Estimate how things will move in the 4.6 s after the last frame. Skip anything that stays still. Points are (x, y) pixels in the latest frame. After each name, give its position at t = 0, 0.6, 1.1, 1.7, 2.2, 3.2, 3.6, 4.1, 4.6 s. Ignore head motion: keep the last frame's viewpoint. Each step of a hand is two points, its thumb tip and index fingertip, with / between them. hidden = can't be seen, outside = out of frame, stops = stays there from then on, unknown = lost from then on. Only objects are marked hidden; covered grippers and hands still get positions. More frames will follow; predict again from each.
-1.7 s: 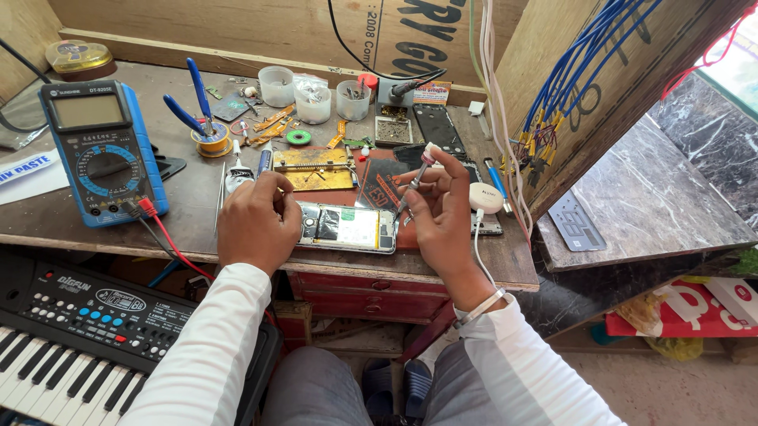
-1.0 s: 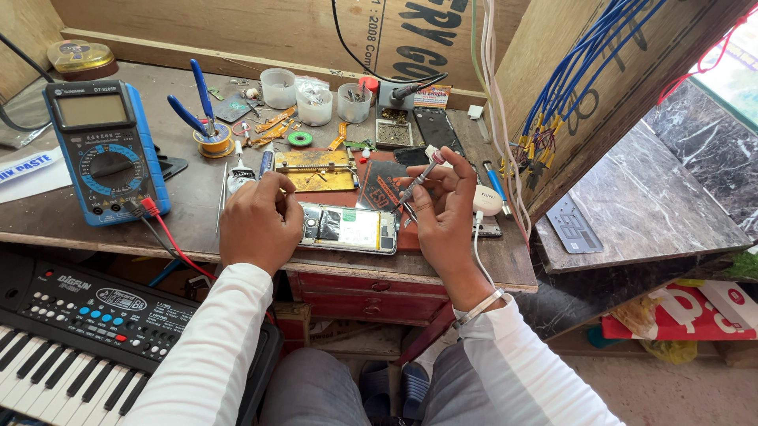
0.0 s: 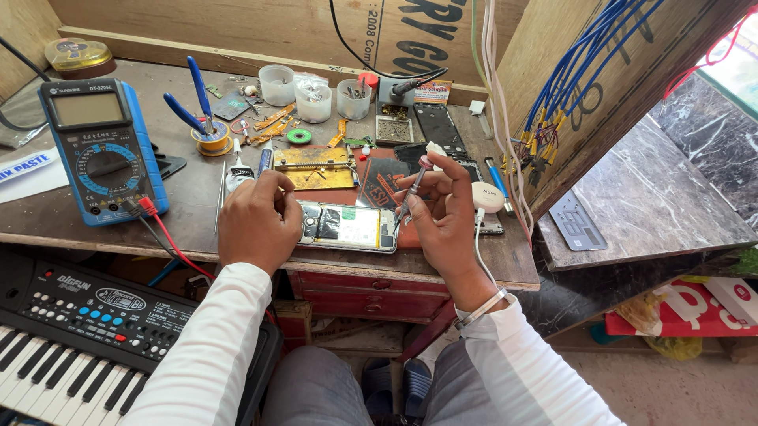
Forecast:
silver precision screwdriver with pink cap: (412, 189) (402, 202) (412, 198) (411, 192) (413, 195) (422, 191) (411, 203) stops
right hand: (411, 199)/(428, 158) (405, 208)/(412, 175) (398, 204)/(424, 171) (403, 201)/(427, 167) (409, 195)/(431, 163) (424, 196)/(444, 157) (415, 210)/(428, 168) (397, 221)/(419, 182) (400, 219)/(417, 183)

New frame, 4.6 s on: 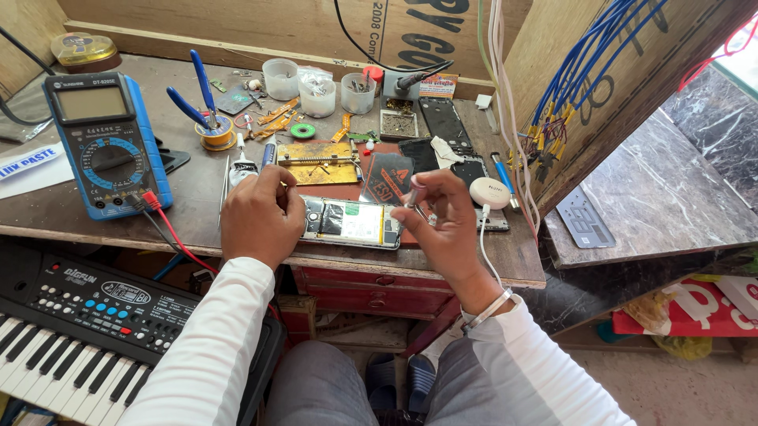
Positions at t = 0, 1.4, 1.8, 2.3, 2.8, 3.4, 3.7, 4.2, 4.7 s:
silver precision screwdriver with pink cap: (410, 204) (404, 215) (405, 216) (413, 205) (407, 198) (622, 208) (656, 197) (640, 192) (659, 210)
left hand: (291, 189)/(289, 186) (278, 194)/(276, 189) (279, 194)/(275, 190) (282, 193)/(279, 188) (282, 191)/(280, 187) (281, 191)/(278, 186) (278, 196)/(274, 195) stops
right hand: (399, 214)/(417, 177) (405, 213)/(421, 185) (408, 218)/(422, 183) (406, 226)/(434, 168) (400, 223)/(430, 165) (592, 219)/(650, 190) (636, 190)/(639, 187) (624, 180)/(629, 183) (638, 198)/(639, 203)

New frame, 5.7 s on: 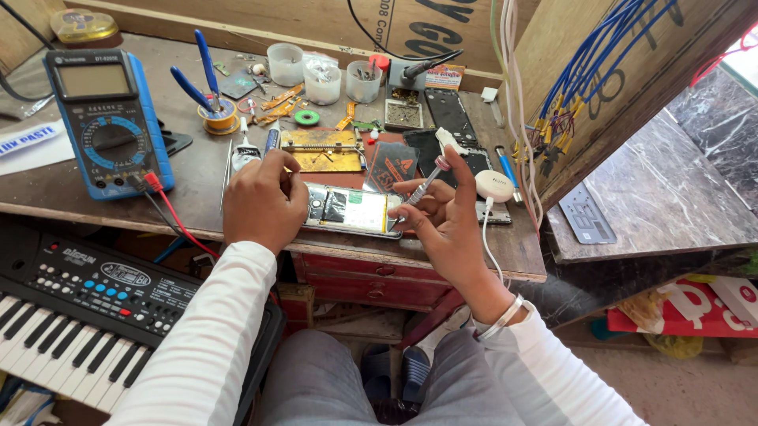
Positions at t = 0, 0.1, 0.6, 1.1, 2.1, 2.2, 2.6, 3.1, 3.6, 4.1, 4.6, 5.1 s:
silver precision screwdriver with pink cap: (419, 192) (416, 192) (413, 195) (397, 199) (395, 191) (397, 195) (397, 198) (402, 192) (402, 187) (408, 207) (387, 214) (604, 218)
right hand: (406, 209)/(447, 149) (405, 212)/(442, 152) (403, 213)/(435, 155) (385, 208)/(399, 173) (394, 193)/(406, 162) (397, 190)/(405, 158) (402, 192)/(406, 164) (400, 197)/(414, 161) (395, 208)/(421, 146) (397, 230)/(389, 171) (386, 230)/(379, 194) (571, 222)/(615, 204)

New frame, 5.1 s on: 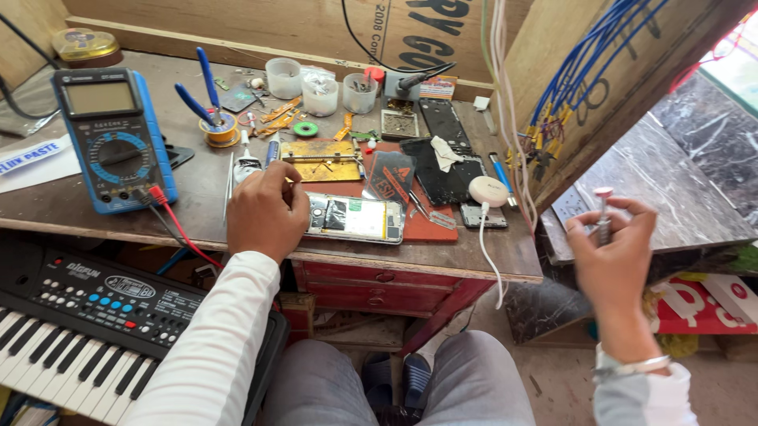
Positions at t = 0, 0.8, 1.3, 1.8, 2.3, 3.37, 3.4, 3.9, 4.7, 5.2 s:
silver precision screwdriver with pink cap: (603, 219) (616, 199) (406, 208) (384, 208) (378, 215) (602, 199) (601, 200) (620, 222) (387, 210) (382, 216)
right hand: (571, 223)/(612, 205) (586, 202)/(617, 176) (401, 236)/(395, 185) (401, 230)/(376, 199) (398, 224)/(387, 194) (582, 211)/(613, 185) (581, 212)/(612, 186) (572, 222)/(606, 195) (396, 225)/(374, 195) (399, 229)/(392, 197)

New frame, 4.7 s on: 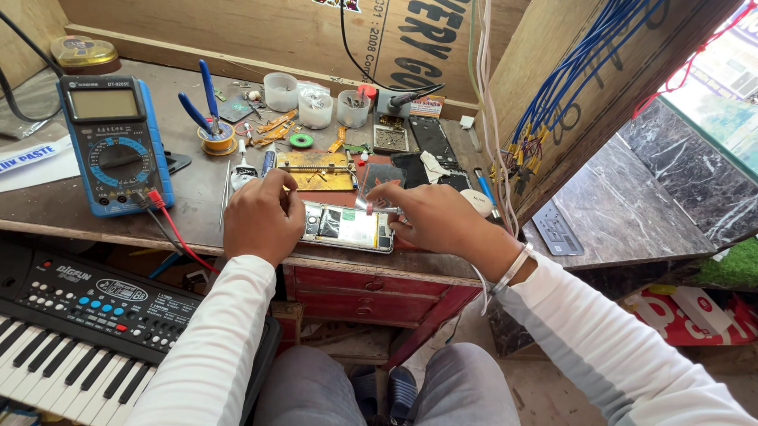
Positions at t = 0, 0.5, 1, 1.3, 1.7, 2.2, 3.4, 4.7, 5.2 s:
silver precision screwdriver with pink cap: (386, 211) (381, 216) (487, 229) (590, 220) (604, 217) (402, 194) (381, 201) (390, 175) (583, 217)
right hand: (393, 224)/(375, 196) (396, 228)/(390, 199) (474, 246)/(496, 217) (568, 229)/(602, 210) (576, 217)/(610, 205) (405, 211)/(402, 182) (397, 217)/(385, 195) (397, 199)/(397, 163) (564, 229)/(592, 211)

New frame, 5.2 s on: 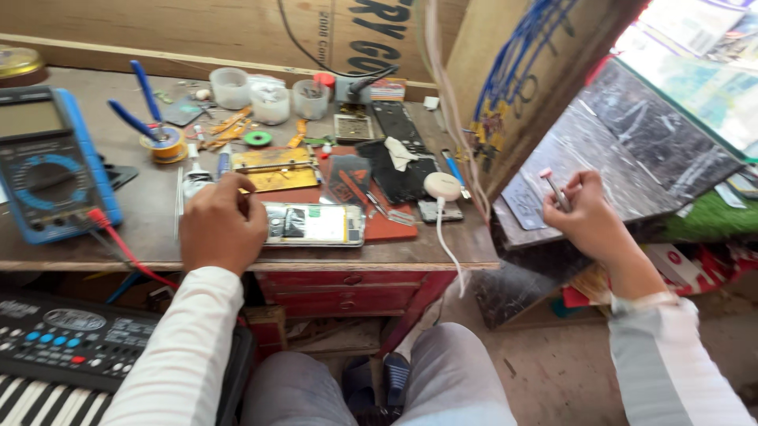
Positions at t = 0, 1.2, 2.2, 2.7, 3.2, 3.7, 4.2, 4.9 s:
silver precision screwdriver with pink cap: (557, 192) (361, 200) (370, 186) (552, 178) (559, 165) (432, 201) (411, 189) hidden
left hand: (253, 197)/(250, 193) (257, 197)/(253, 193) (251, 192)/(247, 189) (245, 193)/(242, 190) (246, 190)/(243, 187) (204, 175)/(205, 170) (220, 168)/(218, 173) (221, 167)/(220, 173)
right hand: (539, 206)/(565, 184) (363, 223)/(364, 188) (373, 210)/(377, 176) (537, 195)/(569, 171) (535, 171)/(565, 155) (433, 213)/(434, 197) (407, 197)/(414, 186) (347, 225)/(348, 187)

